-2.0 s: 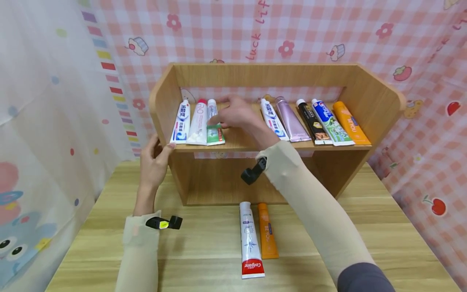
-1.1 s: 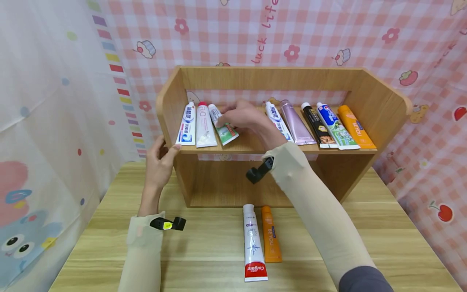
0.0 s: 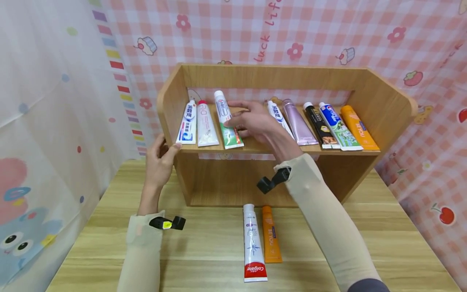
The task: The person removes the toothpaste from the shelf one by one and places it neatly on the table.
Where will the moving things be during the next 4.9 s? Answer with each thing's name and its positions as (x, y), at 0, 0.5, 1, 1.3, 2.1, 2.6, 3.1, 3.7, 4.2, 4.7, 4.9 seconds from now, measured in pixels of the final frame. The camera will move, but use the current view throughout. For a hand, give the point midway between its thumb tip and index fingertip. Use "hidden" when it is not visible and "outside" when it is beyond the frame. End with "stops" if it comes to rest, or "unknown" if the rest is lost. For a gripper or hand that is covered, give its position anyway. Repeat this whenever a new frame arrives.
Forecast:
green and white toothpaste tube: (227, 120) (229, 121) (229, 126) (230, 130) (231, 150) (231, 168) (233, 190) (234, 204) (235, 212) (232, 230) (231, 233)
right hand: (226, 114) (228, 115) (228, 119) (228, 124) (231, 142) (233, 160) (232, 181) (233, 194) (234, 202) (231, 218) (230, 222)

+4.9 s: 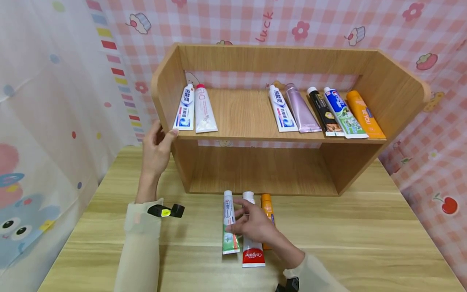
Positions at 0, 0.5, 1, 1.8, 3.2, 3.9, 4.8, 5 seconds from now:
right hand: (229, 210) (226, 212) (223, 211) (225, 207) (239, 165) (246, 120) (234, 95) (230, 93)

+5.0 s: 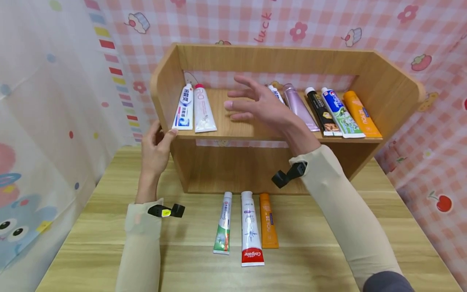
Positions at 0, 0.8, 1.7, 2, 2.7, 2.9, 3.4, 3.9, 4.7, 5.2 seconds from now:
white toothpaste tube with pink cap: (203, 109) (203, 109) (203, 109) (201, 109) (203, 110) (205, 111) (205, 109) (206, 108) (212, 117) (211, 130)
right hand: (229, 93) (218, 91) (202, 101) (202, 103) (203, 105) (204, 104) (207, 104) (209, 103) (213, 111) (214, 123)

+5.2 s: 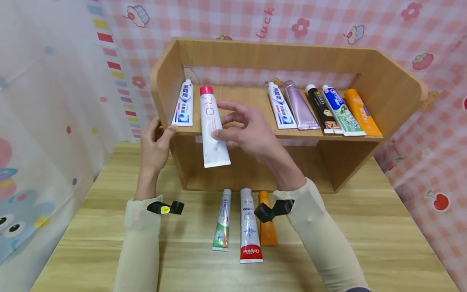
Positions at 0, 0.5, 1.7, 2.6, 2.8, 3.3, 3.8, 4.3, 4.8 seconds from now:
white toothpaste tube with pink cap: (212, 127) (213, 148) (215, 184) (204, 207) (203, 211) (196, 217) stops
right hand: (214, 119) (217, 140) (217, 174) (206, 196) (205, 199) (199, 204) (201, 206) stops

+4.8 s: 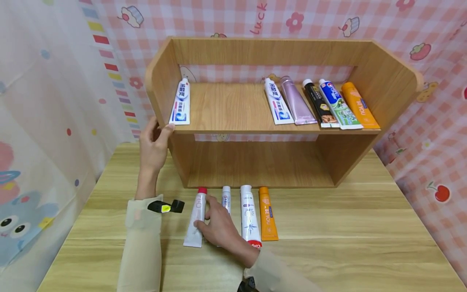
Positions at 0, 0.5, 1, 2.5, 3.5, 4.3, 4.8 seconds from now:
right hand: (201, 206) (200, 202) (206, 189) (234, 124) (217, 93) (202, 84) (195, 89)

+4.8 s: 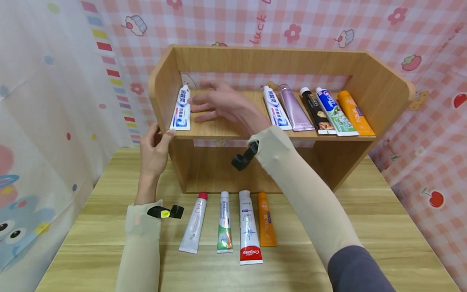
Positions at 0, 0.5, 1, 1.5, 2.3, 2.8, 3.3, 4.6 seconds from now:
white and blue toothpaste tube: (182, 108) (182, 108) (182, 108) (179, 106) (184, 101) (191, 101) (199, 106) (217, 149)
right hand: (196, 95) (191, 95) (190, 97) (182, 102) (188, 100) (196, 100) (203, 106) (224, 147)

